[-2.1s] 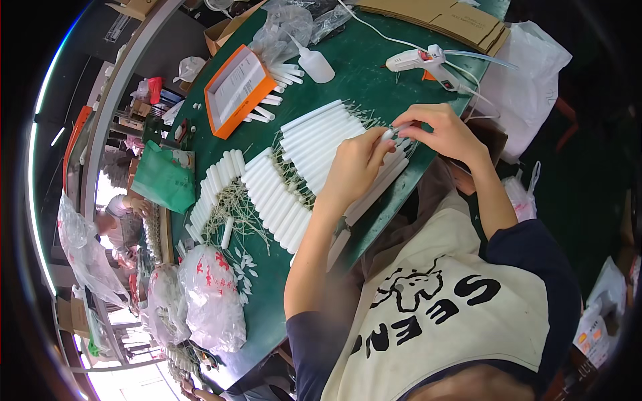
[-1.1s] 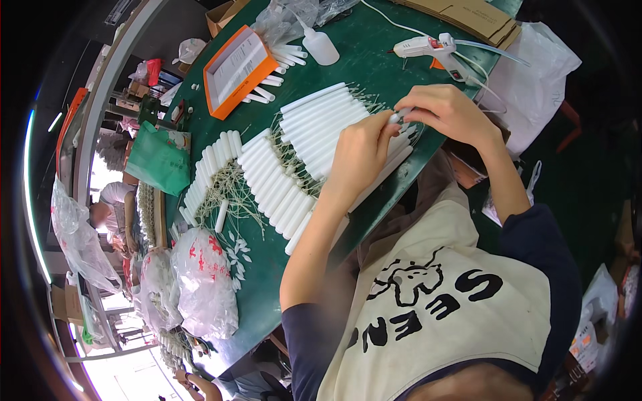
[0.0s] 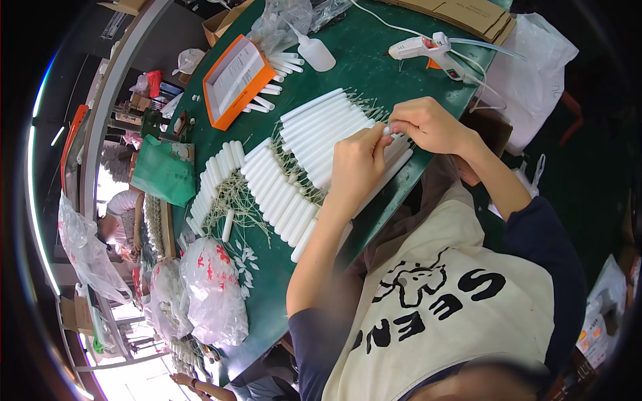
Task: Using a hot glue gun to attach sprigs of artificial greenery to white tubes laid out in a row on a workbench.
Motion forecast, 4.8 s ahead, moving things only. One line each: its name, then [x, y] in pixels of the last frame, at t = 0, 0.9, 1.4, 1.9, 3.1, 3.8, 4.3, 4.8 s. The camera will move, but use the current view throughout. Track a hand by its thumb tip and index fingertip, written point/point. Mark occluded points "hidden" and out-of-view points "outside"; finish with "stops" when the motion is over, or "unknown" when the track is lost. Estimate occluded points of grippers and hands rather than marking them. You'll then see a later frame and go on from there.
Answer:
white hot glue gun: [426, 48] [426, 48] [430, 49] [427, 56] [443, 92] [437, 96] stops
left hand: [386, 137]/[384, 136] [380, 140]/[375, 131] [379, 131]/[376, 121] [384, 127]/[379, 123] [376, 119]/[374, 117] stops
right hand: [394, 130]/[396, 124] [434, 94]/[438, 94] [452, 70]/[469, 59] [422, 66]/[438, 55] [439, 107]/[450, 80] [435, 110]/[449, 87] stops

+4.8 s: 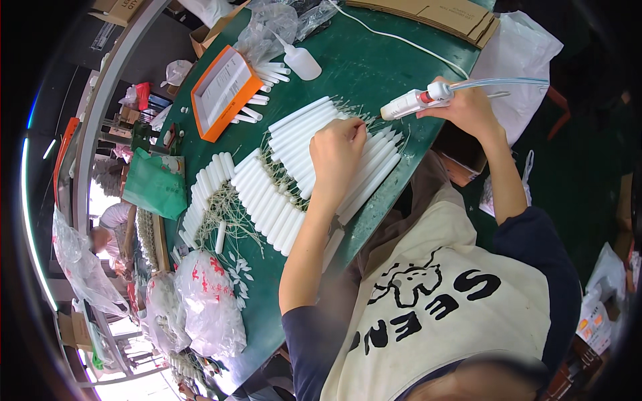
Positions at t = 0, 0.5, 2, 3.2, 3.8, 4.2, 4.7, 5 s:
white hot glue gun: [421, 100] [421, 101] [413, 77] [399, 50] stops
right hand: [419, 114]/[432, 90] [420, 115]/[432, 91] [412, 90]/[427, 76] [362, 167]/[371, 165] [254, 264]/[249, 263] [262, 265]/[260, 264] [259, 259]/[251, 259] [252, 270]/[246, 270]

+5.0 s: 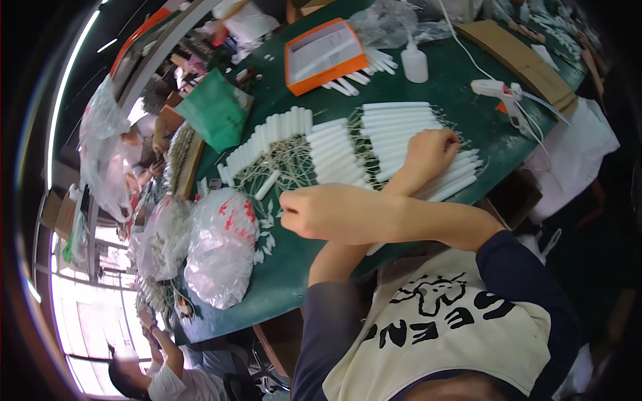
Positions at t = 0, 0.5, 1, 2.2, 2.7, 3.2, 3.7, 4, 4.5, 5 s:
white candle tube: hidden hidden hidden [416, 162] [414, 160] [423, 157] [428, 160] [431, 162] [431, 160] [429, 157]
small white flame-shaped tip: hidden [473, 136] [478, 139] [467, 146] [469, 143] [467, 137] [462, 153] [461, 153] [463, 141] [456, 140]
right hand: [309, 223]/[303, 220] [475, 141]/[470, 117] [479, 142]/[476, 129] [469, 151]/[464, 130] [470, 149]/[470, 139] [470, 140]/[470, 132] [463, 143]/[464, 141] [460, 143]/[463, 144] [463, 144]/[464, 137] [461, 139]/[464, 139]

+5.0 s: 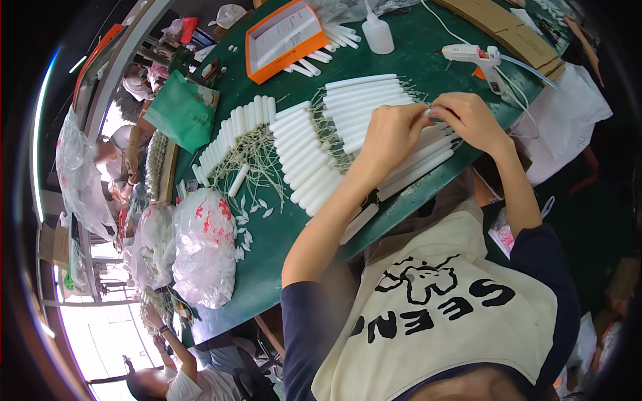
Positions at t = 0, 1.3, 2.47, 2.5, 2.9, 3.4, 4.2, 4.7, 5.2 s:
white hot glue gun: [480, 57] [480, 57] [486, 68] [487, 69] [487, 94] [485, 101] stops
left hand: [429, 121]/[427, 112] [428, 124]/[424, 114] [425, 101]/[421, 102] [426, 101]/[421, 102] [418, 108]/[413, 107] stops
right hand: [436, 112]/[440, 111] [484, 89]/[489, 93] [481, 77]/[495, 74] [481, 79]/[495, 74] [483, 105]/[492, 94] [477, 116]/[496, 102] [475, 114]/[495, 105] [474, 113]/[498, 110] [473, 115]/[493, 101]

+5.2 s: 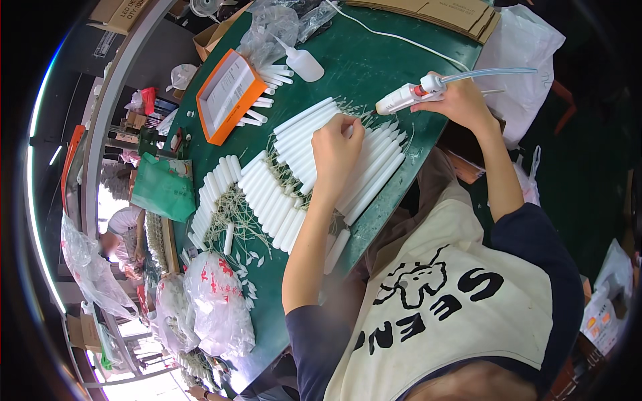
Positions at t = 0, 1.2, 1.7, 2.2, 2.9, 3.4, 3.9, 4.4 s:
white hot glue gun: [415, 94] [408, 52] stops
small white flame-shaped tip: hidden hidden hidden hidden hidden [360, 114] [387, 106] [386, 108]
left hand: [357, 122]/[354, 122] [359, 121]/[355, 120] [364, 117]/[361, 116] [368, 113]/[366, 113] [365, 118]/[361, 117] [366, 120]/[362, 115] stops
right hand: [414, 108]/[429, 85] [414, 69]/[427, 47] [390, 151]/[412, 158] [269, 249]/[266, 249] [265, 257]/[258, 256] [363, 118]/[351, 109] [389, 107]/[382, 96] [387, 109]/[381, 99]

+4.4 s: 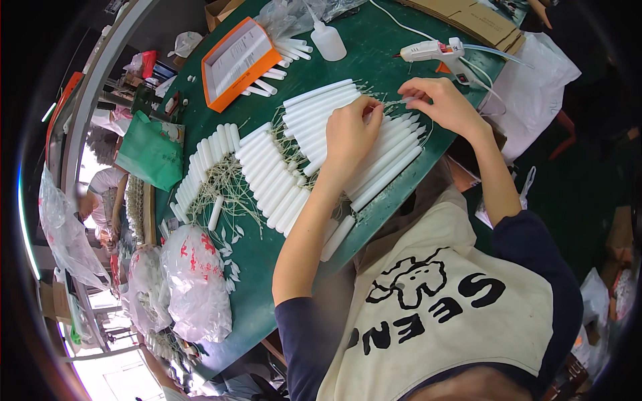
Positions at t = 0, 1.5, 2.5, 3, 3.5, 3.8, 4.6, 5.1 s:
white candle tube: [331, 151] [363, 132] [363, 135] [372, 137] [372, 132] [372, 135] [365, 133] hidden
small white flame-shaped tip: [407, 100] [399, 104] [403, 102] [405, 110] [403, 105] [402, 110] [395, 105] [395, 114]
left hand: [380, 109]/[377, 106] [391, 115]/[387, 107] [394, 115]/[391, 102] [395, 120]/[394, 114] [396, 115]/[391, 110] [393, 119]/[393, 113] [391, 115]/[387, 108] [382, 108]/[376, 103]
right hand: [408, 101]/[404, 91] [403, 108]/[402, 100] [404, 104]/[402, 98] [407, 111]/[409, 107] [403, 108]/[406, 107] [404, 113]/[406, 105] [425, 78]/[429, 83] [454, 63]/[469, 60]

